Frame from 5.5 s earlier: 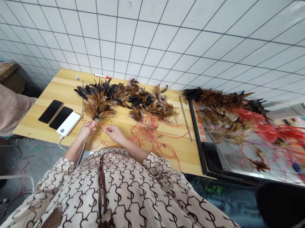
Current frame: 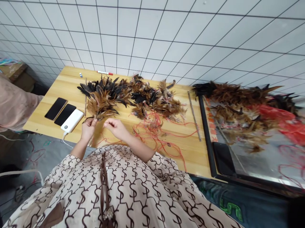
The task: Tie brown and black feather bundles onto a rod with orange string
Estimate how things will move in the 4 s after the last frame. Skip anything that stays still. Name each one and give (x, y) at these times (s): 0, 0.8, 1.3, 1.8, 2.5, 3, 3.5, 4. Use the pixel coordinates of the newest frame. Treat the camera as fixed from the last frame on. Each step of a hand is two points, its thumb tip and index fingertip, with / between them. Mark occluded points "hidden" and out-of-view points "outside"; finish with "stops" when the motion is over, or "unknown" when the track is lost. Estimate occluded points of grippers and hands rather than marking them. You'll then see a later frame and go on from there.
rod with brown and black feathers: (100, 108) (114, 112) (119, 109) (118, 109) (125, 110) (129, 109) (133, 111) (135, 110)
orange string: (101, 124) (105, 126) (111, 122) (112, 123) (115, 121) (120, 122) (121, 123) (126, 121)
left hand: (96, 120)/(97, 123) (102, 122)/(102, 122) (109, 121)/(110, 120) (113, 121)/(111, 126) (112, 119)/(113, 120) (115, 122)/(119, 119) (116, 124)/(121, 119) (119, 129)/(124, 121)
right hand: (102, 124)/(105, 128) (100, 120)/(104, 125) (108, 117)/(107, 121) (111, 120)/(115, 127) (113, 117)/(114, 120) (118, 116)/(123, 122) (120, 118)/(122, 123) (125, 118)/(128, 124)

